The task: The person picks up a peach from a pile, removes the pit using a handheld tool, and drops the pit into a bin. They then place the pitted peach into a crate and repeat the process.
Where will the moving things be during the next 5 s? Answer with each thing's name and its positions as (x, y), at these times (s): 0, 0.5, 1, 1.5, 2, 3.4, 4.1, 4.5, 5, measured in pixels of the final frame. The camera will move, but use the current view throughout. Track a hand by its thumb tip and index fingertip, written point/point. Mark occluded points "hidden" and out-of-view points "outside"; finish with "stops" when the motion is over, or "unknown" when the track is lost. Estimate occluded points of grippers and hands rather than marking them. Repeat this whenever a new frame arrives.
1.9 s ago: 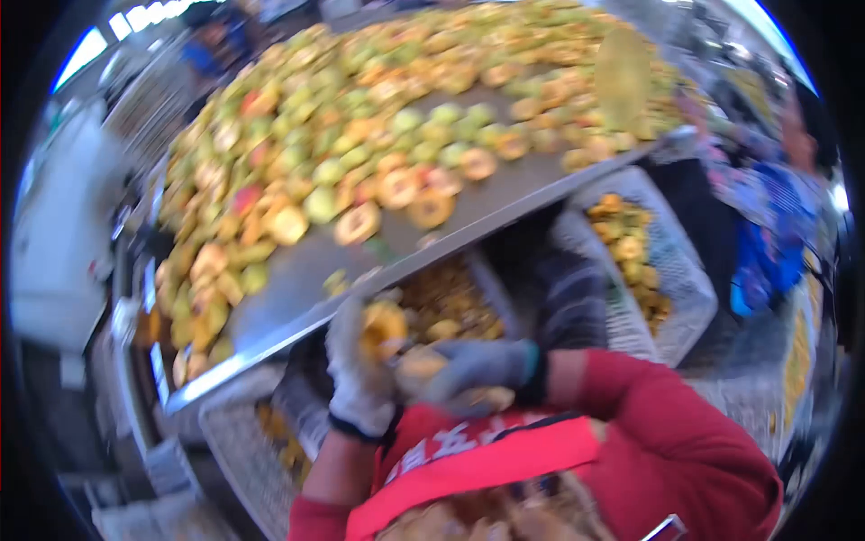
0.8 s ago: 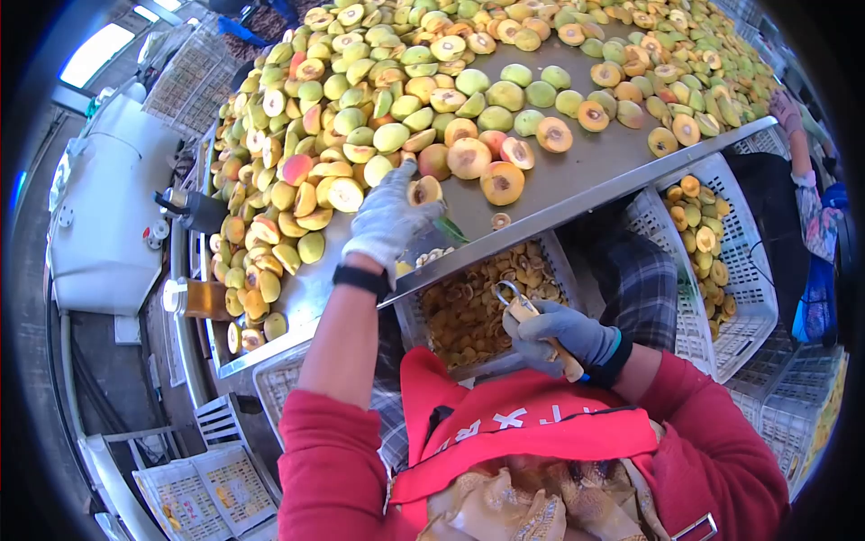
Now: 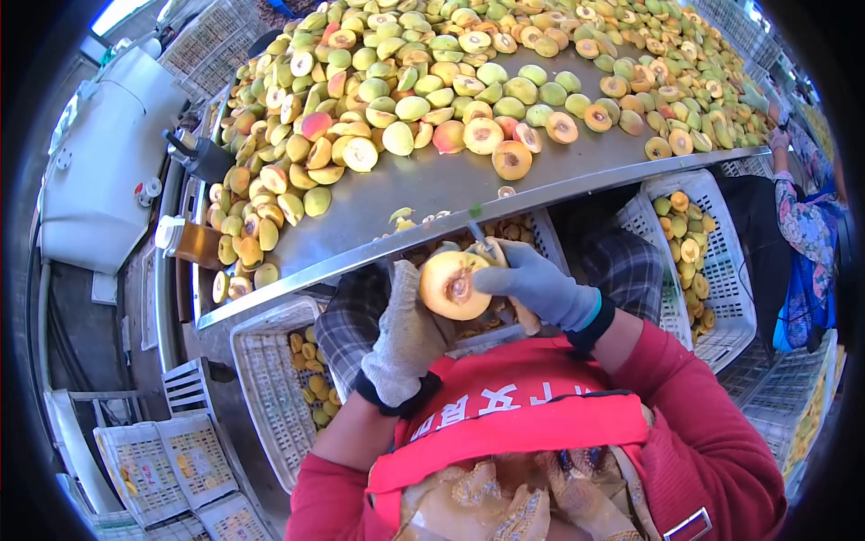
wooden-handled pitting tool: (506, 277) (479, 290) (462, 304) (465, 321) (487, 327) (497, 321) (503, 317) (505, 265) (497, 244)
peach half: (454, 284) (432, 288) (434, 293) (449, 298) (450, 291) (463, 284) (437, 269) (450, 260) (446, 262)
left hand: (400, 262)/(457, 251) (395, 277)/(419, 247) (411, 280)/(421, 252) (441, 280)/(452, 263) (446, 268)/(460, 253) (446, 257)/(465, 240) (399, 243)/(431, 223) (447, 260)/(444, 228) (406, 244)/(425, 221)
right hand: (476, 274)/(468, 268) (459, 311)/(477, 288) (450, 323)/(457, 306) (456, 341)/(464, 337) (455, 332)/(472, 339) (465, 312)/(485, 317) (483, 302)/(482, 319) (475, 276)/(479, 254) (485, 263)/(489, 234)

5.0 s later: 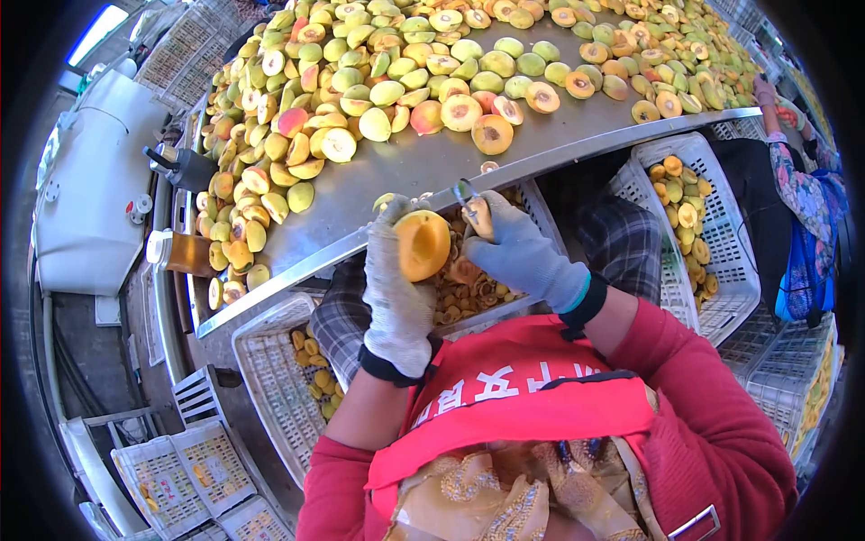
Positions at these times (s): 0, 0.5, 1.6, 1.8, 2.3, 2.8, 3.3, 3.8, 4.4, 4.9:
wooden-handled pitting tool: (480, 222) (510, 237) (562, 212) (547, 229) (513, 233) (514, 239) (522, 234) (529, 256) (509, 253) (508, 258)
peach half: (420, 245) (270, 357) hidden hidden hidden hidden hidden hidden hidden hidden
peach half: (492, 134) (492, 134) (515, 215) (499, 211) (469, 230) (474, 223) (484, 213) (474, 219) (480, 226) (485, 236)
left hand: (381, 231)/(402, 204) (262, 334)/(244, 324) (537, 203)/(521, 178) (512, 199)/(509, 186) (463, 212)/(465, 193) (479, 205)/(475, 189) (502, 204)/(481, 180) (495, 204)/(484, 192) (504, 209)/(492, 202) (495, 208)/(494, 207)
right hand: (468, 242)/(471, 211) (489, 246)/(492, 238) (548, 189)/(529, 192) (530, 204)/(512, 214) (502, 246)/(507, 235) (499, 248)/(499, 246) (506, 236)/(497, 238) (509, 261)/(503, 269) (503, 269)/(496, 256) (503, 274)/(496, 266)

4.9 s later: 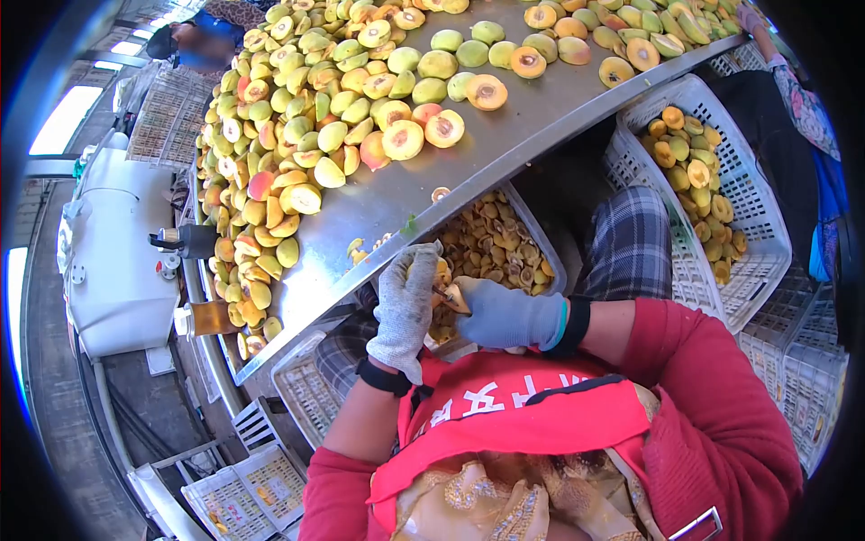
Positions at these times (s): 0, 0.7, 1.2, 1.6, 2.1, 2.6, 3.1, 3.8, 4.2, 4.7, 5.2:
wooden-handled pitting tool: (459, 299) (463, 303) (459, 305) (470, 313) (463, 311) (478, 317) (478, 304) (464, 308) (470, 280) stops
peach half: (439, 275) (441, 277) (435, 276) (441, 277) (455, 280) (448, 274) (394, 277) hidden hidden hidden hidden
peach half: (305, 199) (305, 199) (305, 199) (305, 199) (305, 199) (305, 199) (305, 199) (305, 199) (323, 205) (361, 206) (424, 280)
left hand: (430, 255)/(437, 248) (448, 266)/(450, 255) (452, 260)/(448, 253) (458, 254)/(458, 258) (452, 249)/(456, 252) (430, 247)/(444, 243) (346, 258)/(386, 243) (257, 316)/(251, 308) (322, 204)/(289, 180) (369, 216)/(355, 189) (383, 281)/(429, 256)
right hand: (452, 320)/(451, 307) (461, 329)/(462, 328) (451, 324)/(450, 318) (455, 336)/(459, 337) (455, 333)/(458, 330) (452, 331)/(467, 335) (453, 322)/(467, 325) (443, 257)/(453, 317) (452, 235)/(452, 285) (451, 244)/(454, 278) (441, 270)/(443, 267)

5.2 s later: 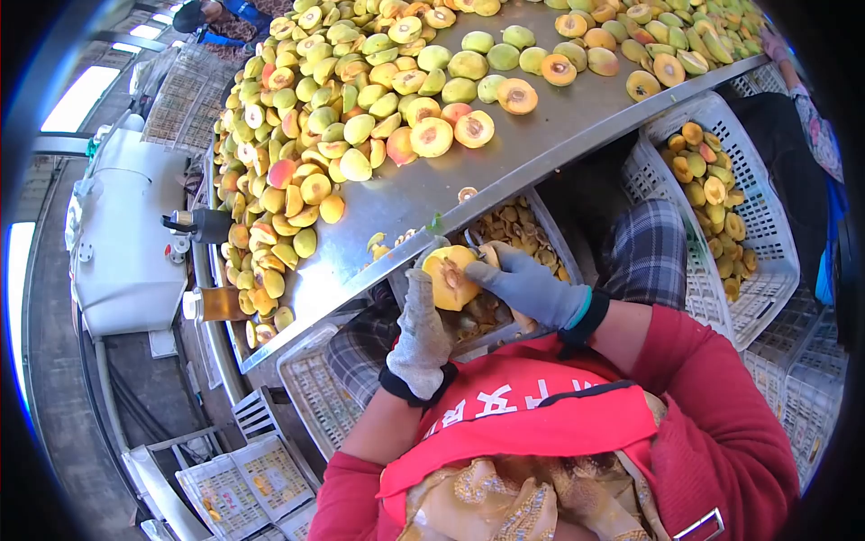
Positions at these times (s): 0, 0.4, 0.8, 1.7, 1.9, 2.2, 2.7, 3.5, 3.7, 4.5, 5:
wooden-handled pitting tool: (501, 279) (483, 280) (481, 287) (489, 316) (500, 324) (498, 324) (510, 320) (474, 355) (479, 345) (464, 334) (439, 344)
peach half: (450, 277) (450, 282) (449, 281) (462, 297) (467, 287) (470, 293) (466, 281) (358, 322) (283, 384) hidden hidden
peach half: hidden hidden hidden hidden hidden hidden hidden hidden hidden (324, 264) (396, 333)
left hand: (411, 275)/(455, 255) (418, 276)/(436, 246) (422, 266)/(438, 244) (466, 269)/(479, 266) (463, 269)/(473, 255) (468, 273)/(482, 263) (433, 261)/(459, 237) (306, 319)/(339, 279) (270, 381)/(274, 359) (342, 283)/(328, 253) (398, 364)/(393, 305)
right hand: (469, 269)/(469, 266) (464, 298)/(479, 283) (465, 305)/(470, 297) (477, 342)/(487, 342) (481, 344)/(484, 346) (484, 345)/(487, 345) (484, 326)/(493, 322) (456, 343)/(469, 355) (461, 295)/(476, 353) (444, 297)/(450, 340) (412, 334)/(411, 329)

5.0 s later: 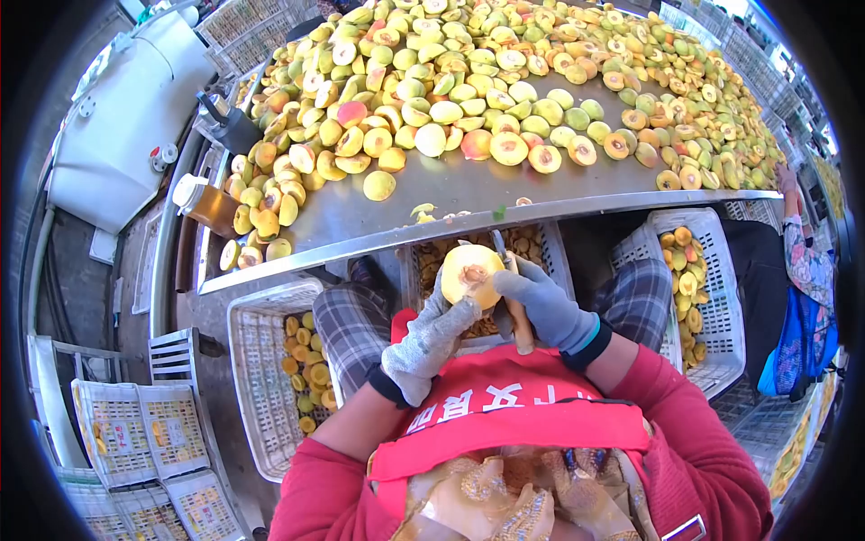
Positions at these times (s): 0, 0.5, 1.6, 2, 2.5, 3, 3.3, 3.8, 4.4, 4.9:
wooden-handled pitting tool: (514, 295) (501, 308) (489, 318) (514, 338) (508, 341) (518, 329) (522, 323) (514, 346) (491, 282) (486, 290)
peach half: (472, 276) (468, 299) (464, 289) (474, 301) (475, 280) (478, 267) (493, 265) (501, 262) (469, 254) (467, 263)
left hand: (472, 302)/(465, 254) (474, 321)/(464, 261) (470, 279)/(475, 264) (480, 273)/(491, 268) (485, 263)/(491, 252) (476, 245)/(485, 231) (475, 239)/(493, 231) (467, 229)/(502, 228) (429, 224)/(454, 217) (442, 234)/(454, 223)
right hand: (499, 276)/(484, 278) (482, 334)/(495, 306) (476, 342)/(471, 328) (488, 344)/(504, 353) (476, 342)/(489, 346) (480, 321)/(493, 329) (498, 313)/(513, 321) (503, 340)/(504, 341) (482, 304)/(475, 292) (486, 302)/(503, 289)

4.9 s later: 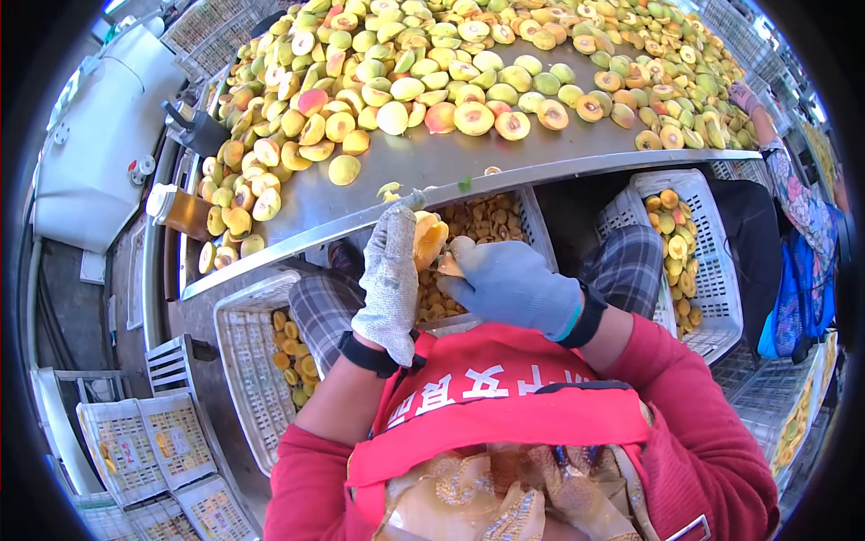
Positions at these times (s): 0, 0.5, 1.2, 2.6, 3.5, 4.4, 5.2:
wooden-handled pitting tool: (450, 266) (461, 268) (488, 264) (464, 266) (440, 274) (443, 289) (439, 272)
peach half: (427, 239) (386, 251) hidden hidden hidden hidden hidden
peach half: hidden hidden (281, 196) (414, 246) (401, 268) (404, 263) (422, 238)
left hand: (395, 211)/(412, 199) (358, 239)/(367, 219) (295, 206)/(280, 186) (406, 257)/(425, 223) (388, 265)/(403, 225) (398, 252)/(421, 214) (401, 213)/(419, 199)
right hand: (451, 279)/(469, 263) (460, 283)/(475, 263) (483, 278)/(494, 261) (452, 234)/(432, 243) (423, 295)/(432, 282) (429, 307)/(430, 294) (422, 295)/(416, 277)

